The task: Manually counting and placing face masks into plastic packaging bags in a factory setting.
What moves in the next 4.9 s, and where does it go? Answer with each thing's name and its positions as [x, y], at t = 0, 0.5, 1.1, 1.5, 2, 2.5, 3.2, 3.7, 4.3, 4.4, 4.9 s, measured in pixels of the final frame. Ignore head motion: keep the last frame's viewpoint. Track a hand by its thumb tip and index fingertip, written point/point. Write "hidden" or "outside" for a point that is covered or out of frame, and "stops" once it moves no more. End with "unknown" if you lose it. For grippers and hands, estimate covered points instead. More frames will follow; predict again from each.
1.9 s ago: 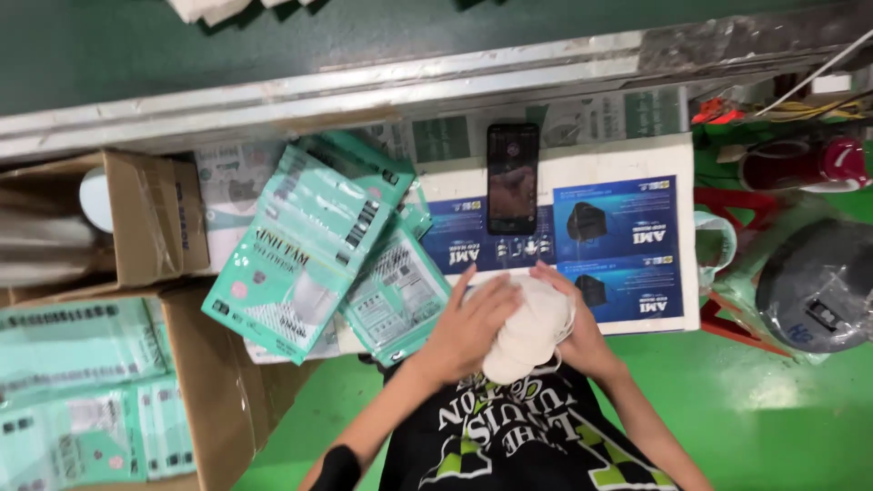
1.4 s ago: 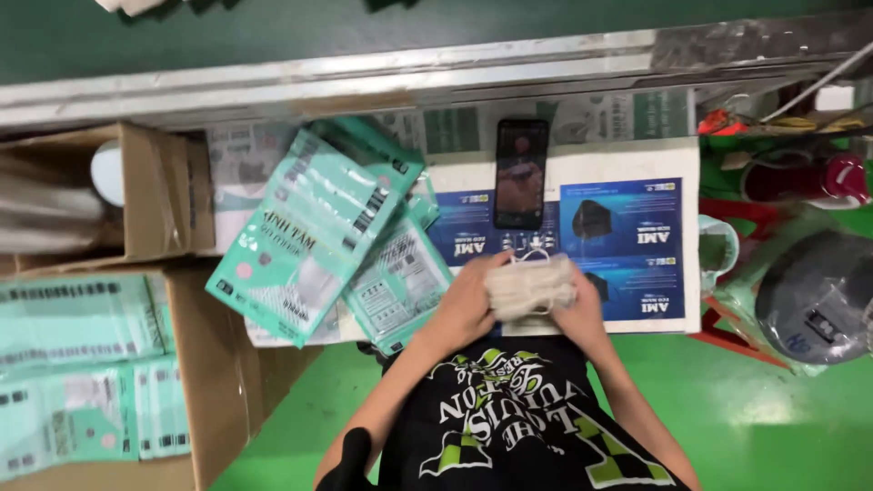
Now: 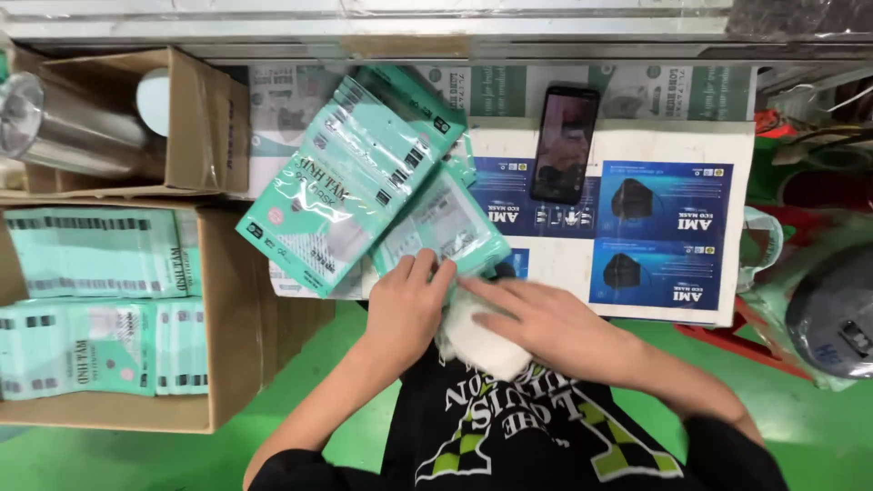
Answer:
stack of white face masks: [484, 338] [495, 339] [550, 256] [493, 270] [484, 258] [463, 246] hidden hidden hidden hidden hidden
teal plastic mask bag: [443, 235] [452, 258] [411, 211] [406, 240] [454, 234] [458, 244] [517, 270] [512, 274] [490, 295] [489, 309] [441, 321]
left hand: [431, 294]/[443, 268] [423, 289]/[434, 262] [478, 257]/[464, 233] [473, 265]/[471, 257] [503, 292]/[506, 275] [517, 296]/[520, 291] [507, 309]/[523, 293] [511, 316]/[507, 304] [482, 325]/[472, 319] [460, 334]/[454, 327] [368, 358]/[348, 365]
right hand: [517, 340]/[478, 313] [528, 330]/[496, 308] [545, 271]/[552, 240] [507, 255]/[501, 234] [503, 265]/[499, 225] [485, 246]/[484, 217] [553, 300]/[545, 268] [535, 301]/[535, 291] [547, 285]/[532, 275] [549, 281]/[532, 267] [507, 295]/[487, 280]

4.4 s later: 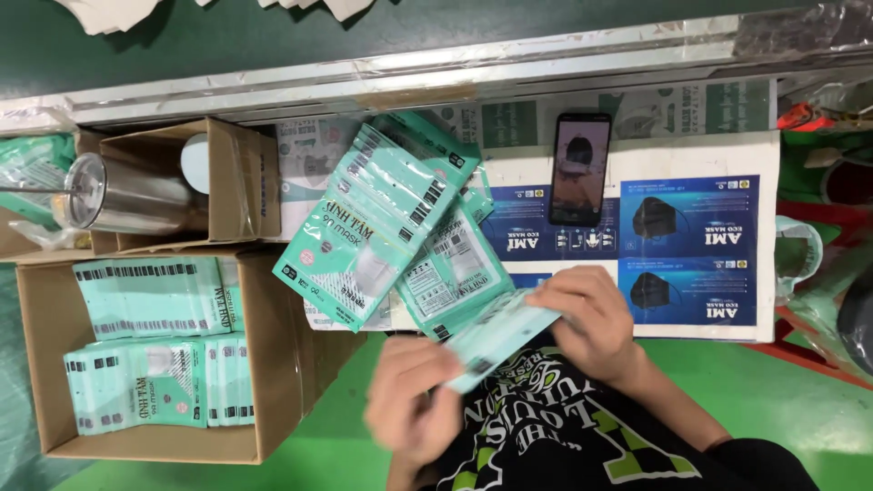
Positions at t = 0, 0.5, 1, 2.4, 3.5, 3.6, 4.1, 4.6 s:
teal plastic mask bag: [498, 337] [448, 354] [396, 289] hidden hidden hidden hidden hidden
stack of white face masks: hidden hidden hidden [574, 295] [648, 275] [668, 277] [640, 266] [513, 369]
teal plastic mask bag: [453, 273] [453, 273] [453, 273] [453, 273] [449, 267] [451, 266] [449, 267] [479, 276]
left hand: [469, 365]/[461, 359] [386, 390]/[367, 397] [377, 308]/[366, 294] [560, 311]/[550, 248] [494, 307]/[495, 283] [461, 311]/[466, 283] [463, 309]/[466, 289] [462, 328]/[481, 295]
right hand: [556, 307]/[537, 295] [516, 322]/[494, 309] [536, 231]/[528, 210] [576, 295]/[587, 247] [641, 291]/[661, 275] [661, 292]/[691, 272] [643, 289]/[667, 263] [549, 353]/[519, 334]

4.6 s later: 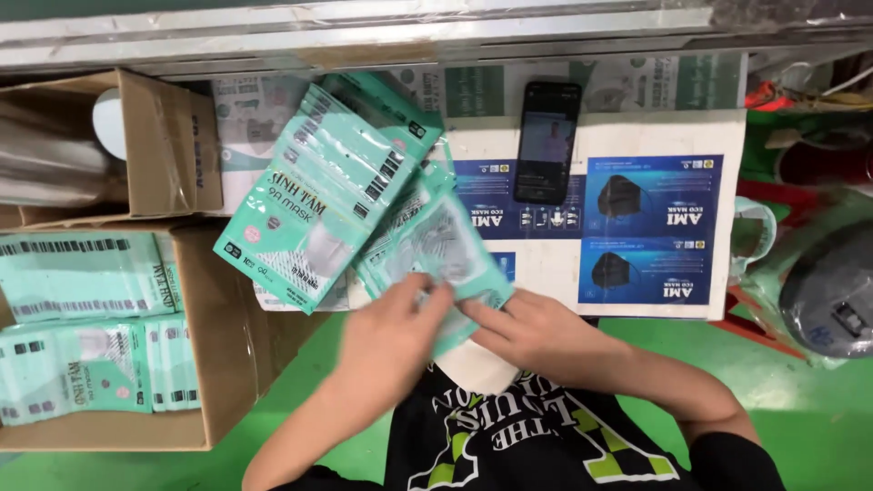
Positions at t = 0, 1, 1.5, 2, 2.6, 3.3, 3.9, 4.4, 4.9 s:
stack of white face masks: [477, 363] [445, 281] [415, 257] hidden hidden hidden hidden outside outside
teal plastic mask bag: [439, 263] [371, 263] [415, 250] [488, 320] [500, 289] [493, 297] [474, 317] outside [194, 3]
left hand: [419, 325]/[438, 288] [448, 283]/[446, 261] [484, 301]/[486, 289] [469, 307]/[472, 281] [485, 317]/[496, 302] [449, 324]/[451, 322] [416, 333]/[394, 303] [304, 161]/[272, 126] [447, 229]/[408, 175]
right hand: [515, 344]/[484, 325] [472, 276]/[457, 250] [462, 255]/[466, 254] [499, 324]/[497, 303] [524, 302]/[512, 289] [535, 295]/[521, 284] [537, 292]/[582, 288] [480, 25]/outside unknown

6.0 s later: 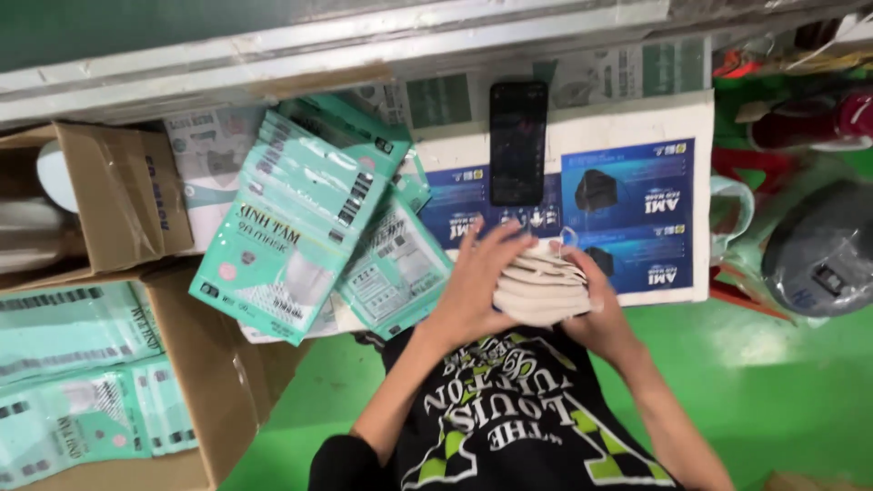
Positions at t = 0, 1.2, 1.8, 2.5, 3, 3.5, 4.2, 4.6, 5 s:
stack of white face masks: [542, 284] [554, 246] [682, 184] [490, 373] [485, 372] [497, 363] [497, 280] [460, 291] [394, 275]
teal plastic mask bag: [393, 269] [393, 269] [390, 261] [432, 298] [448, 308] [454, 326] [409, 307] [420, 304] [418, 304]
left hand: [532, 304]/[525, 232] [533, 290]/[539, 256] [420, 311]/[421, 281] [423, 332]/[436, 306] [445, 339]/[457, 310] [407, 331]/[422, 298] [464, 293]/[454, 280] [458, 311]/[460, 292] [470, 310]/[472, 289]
right hand: [549, 301]/[555, 249] [553, 277]/[563, 237] [665, 209]/[699, 179] [514, 358]/[474, 348] [508, 354]/[469, 340] [518, 342]/[484, 329] [490, 301]/[477, 273] [484, 275]/[489, 237] [454, 280]/[448, 240]

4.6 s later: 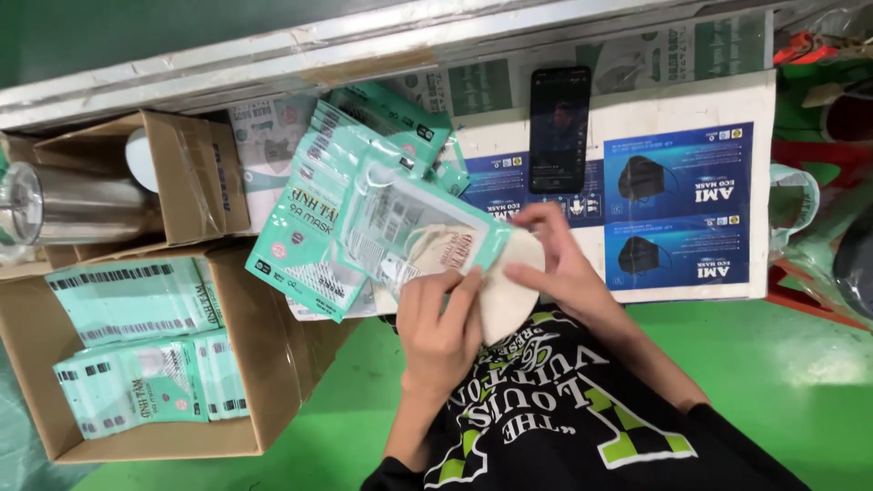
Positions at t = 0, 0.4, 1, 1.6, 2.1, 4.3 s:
stack of white face masks: [484, 277] [421, 256] hidden hidden hidden hidden
teal plastic mask bag: [420, 235] [425, 253] [506, 283] [500, 287] [502, 278] hidden
left hand: [478, 291]/[480, 270] [490, 291]/[492, 269] [505, 303]/[505, 290] [490, 309]/[505, 302] [441, 302]/[443, 296] [449, 230]/[433, 190]
right hand: [508, 261]/[515, 225] [479, 266]/[476, 229] [537, 307]/[530, 277] [554, 285]/[537, 276] [559, 268]/[547, 251] unknown

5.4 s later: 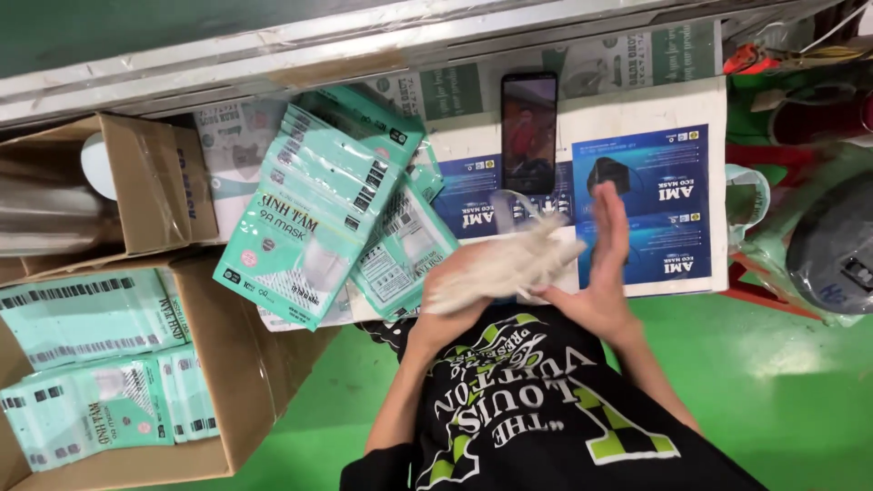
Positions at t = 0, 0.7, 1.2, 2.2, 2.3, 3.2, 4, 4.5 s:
stack of white face masks: [502, 266] [522, 254] [533, 268] [632, 212] [635, 218] [500, 394] [456, 304] [422, 276]
teal plastic mask bag: [405, 252] [405, 252] [405, 252] [400, 256] [406, 260] [349, 279] [377, 287] [399, 266]
left hand: [500, 286]/[497, 252] [522, 274]/[510, 220] [533, 285]/[517, 223] [429, 305]/[426, 270] [428, 304]/[425, 271] [374, 339]/[379, 305] [452, 302]/[446, 284] [472, 310]/[473, 288]
right hand: [540, 269]/[600, 192] [536, 278]/[553, 214] [530, 286]/[548, 227] [626, 231]/[654, 205] [626, 236]/[655, 210] [525, 359]/[490, 343] [474, 294]/[471, 263] [458, 274]/[455, 257]

